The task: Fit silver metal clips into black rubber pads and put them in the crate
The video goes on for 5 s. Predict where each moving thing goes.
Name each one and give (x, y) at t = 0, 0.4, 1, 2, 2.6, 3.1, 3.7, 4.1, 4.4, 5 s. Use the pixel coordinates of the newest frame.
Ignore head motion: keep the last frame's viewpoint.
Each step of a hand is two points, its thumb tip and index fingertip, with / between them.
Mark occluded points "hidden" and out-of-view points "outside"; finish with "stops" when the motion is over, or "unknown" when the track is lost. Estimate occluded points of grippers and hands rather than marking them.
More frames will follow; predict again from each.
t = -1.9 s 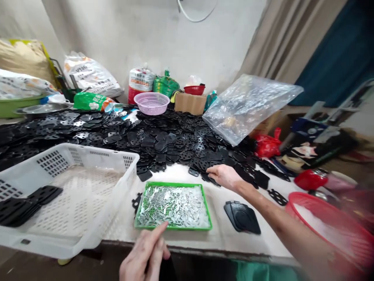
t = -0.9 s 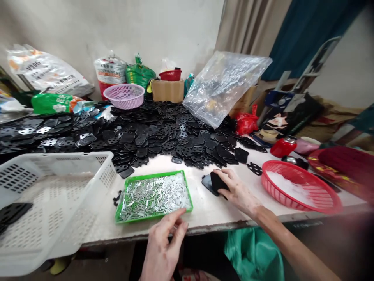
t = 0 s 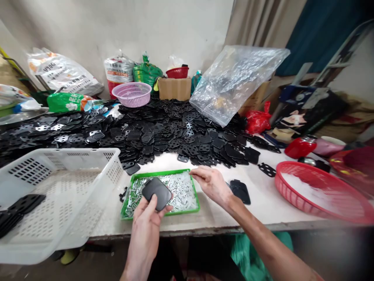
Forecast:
black rubber pad: (157, 194) (151, 193) (146, 190) (146, 191) (146, 194) (147, 194) (169, 193) (169, 201) (174, 204) (154, 201)
perforated black plate: hidden hidden hidden hidden hidden (196, 149) (180, 170) (168, 191) (172, 198) (154, 199)
left hand: (158, 193)/(160, 187) (149, 188)/(152, 185) (144, 186)/(145, 180) (140, 190)/(141, 183) (140, 191)/(141, 187) (141, 192)/(140, 190) (162, 188)/(165, 182) (161, 191)/(166, 185) (170, 201)/(167, 190) (152, 197)/(152, 188)
right hand: (191, 178)/(185, 179) (178, 183)/(177, 184) (185, 176)/(181, 179) (176, 188)/(174, 194) (208, 154)/(207, 154) (194, 152)/(194, 152) (185, 171)/(180, 170) (176, 202)/(168, 193) (178, 196)/(173, 187) (173, 184)/(169, 184)

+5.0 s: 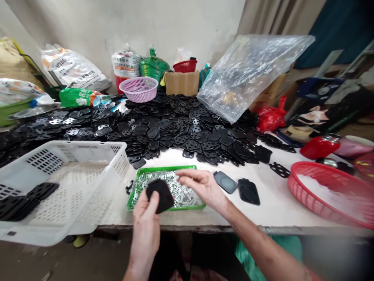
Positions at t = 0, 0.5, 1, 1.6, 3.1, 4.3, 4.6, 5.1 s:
black rubber pad: (160, 196) (142, 194) (140, 194) (161, 197) (173, 198) (173, 197) (174, 199) (180, 204)
perforated black plate: (160, 194) (141, 193) (140, 192) (160, 195) (172, 196) (173, 195) (174, 196) (180, 201)
silver metal clip: hidden hidden hidden (172, 183) (176, 176) (179, 179) (182, 182) hidden
left hand: (157, 191)/(158, 183) (140, 188)/(142, 182) (139, 188)/(140, 183) (158, 191)/(158, 182) (169, 190)/(171, 181) (171, 191)/(170, 182) (174, 193)/(171, 184) (182, 197)/(181, 187)
right hand: (179, 179)/(175, 179) (169, 202)/(171, 201) (172, 201)/(174, 200) (174, 183)/(173, 190) (181, 179)/(173, 177) (182, 178)/(173, 172) (188, 181)/(176, 168) (187, 178)/(173, 166)

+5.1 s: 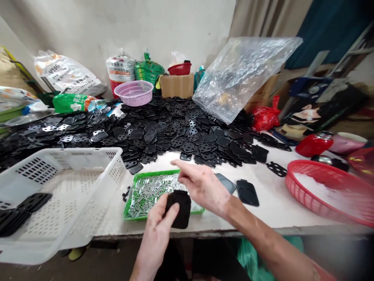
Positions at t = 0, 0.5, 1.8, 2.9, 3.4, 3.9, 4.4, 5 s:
black rubber pad: (178, 209) (174, 213) (170, 209) (150, 210) (157, 206) (168, 202) stops
perforated black plate: (178, 207) (174, 210) (170, 206) (150, 207) (157, 204) (168, 200) stops
left hand: (180, 203)/(180, 191) (171, 201)/(172, 196) (168, 200)/(171, 189) (146, 204)/(145, 189) (163, 201)/(151, 187) (178, 198)/(165, 184) stops
right hand: (184, 182)/(170, 170) (184, 187)/(175, 168) (179, 188)/(174, 179) (178, 202)/(181, 202) (179, 196)/(179, 201) (176, 191)/(173, 187) (181, 189)/(171, 175) (182, 192)/(168, 171)

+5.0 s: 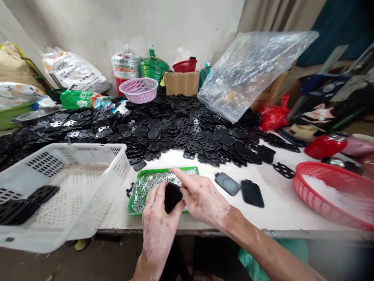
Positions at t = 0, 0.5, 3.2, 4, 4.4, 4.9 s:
black rubber pad: (173, 197) (159, 200) hidden hidden hidden hidden
black rubber pad: (227, 183) (227, 183) (227, 183) (212, 177) (148, 194) (155, 194)
perforated black plate: (173, 196) (159, 199) hidden hidden hidden hidden
left hand: (179, 197)/(167, 181) (157, 195)/(155, 178) (98, 223)/(85, 203) (185, 204)/(182, 192) (144, 187)/(146, 187) (151, 190)/(154, 186)
right hand: (185, 189)/(171, 168) (168, 184)/(164, 180) (182, 151)/(180, 151) (209, 174)/(203, 169) (183, 175)/(181, 179) (182, 181)/(184, 184)

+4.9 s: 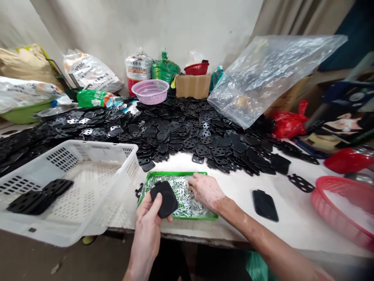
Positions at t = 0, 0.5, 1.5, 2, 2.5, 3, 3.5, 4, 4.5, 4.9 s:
black rubber pad: (164, 198) (164, 200) (170, 195) (176, 197) (185, 193) (182, 202) (182, 207) (148, 197) (150, 198) (159, 200)
perforated black plate: hidden hidden (204, 146) (190, 166) stops
perforated black plate: hidden hidden hidden (211, 152) (185, 178) (179, 195) (179, 201) (147, 195) (149, 196) (158, 198)
left hand: (161, 194)/(163, 190) (162, 196)/(162, 193) (169, 192)/(168, 186) (173, 193)/(174, 188) (176, 188)/(179, 186) (179, 197)/(179, 189) (177, 203)/(179, 196) (146, 191)/(149, 189) (150, 193)/(153, 191) (159, 195)/(163, 194)
right hand: (191, 186)/(192, 189) (206, 162)/(202, 165) (207, 142)/(203, 141) (208, 148)/(210, 149) (198, 180)/(188, 176) (191, 196)/(183, 184) (184, 195)/(186, 199) (178, 202)/(177, 203) (180, 205)/(176, 208) (183, 184)/(182, 181)

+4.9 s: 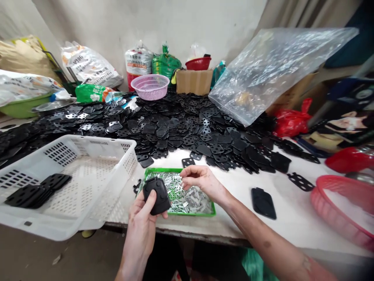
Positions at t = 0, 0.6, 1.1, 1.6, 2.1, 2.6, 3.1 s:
black rubber pad: (157, 196) (150, 194) (158, 198) (173, 200) (177, 200) (176, 198) (171, 204)
perforated black plate: (156, 194) (150, 193) (157, 195) (173, 198) (177, 198) (176, 196) (170, 200)
silver metal clip: hidden hidden (174, 182) (180, 182) (181, 180) (182, 182) hidden
left hand: (157, 190)/(161, 190) (151, 190)/(155, 190) (159, 192)/(162, 190) (174, 196)/(178, 191) (177, 196)/(180, 189) (176, 197)/(178, 191) (157, 194)/(164, 188)
right hand: (182, 180)/(181, 177) (171, 207)/(170, 211) (175, 183)/(173, 183) (181, 184)/(180, 181) (183, 180)/(184, 179) (183, 182)/(185, 184) (178, 183)/(171, 179)

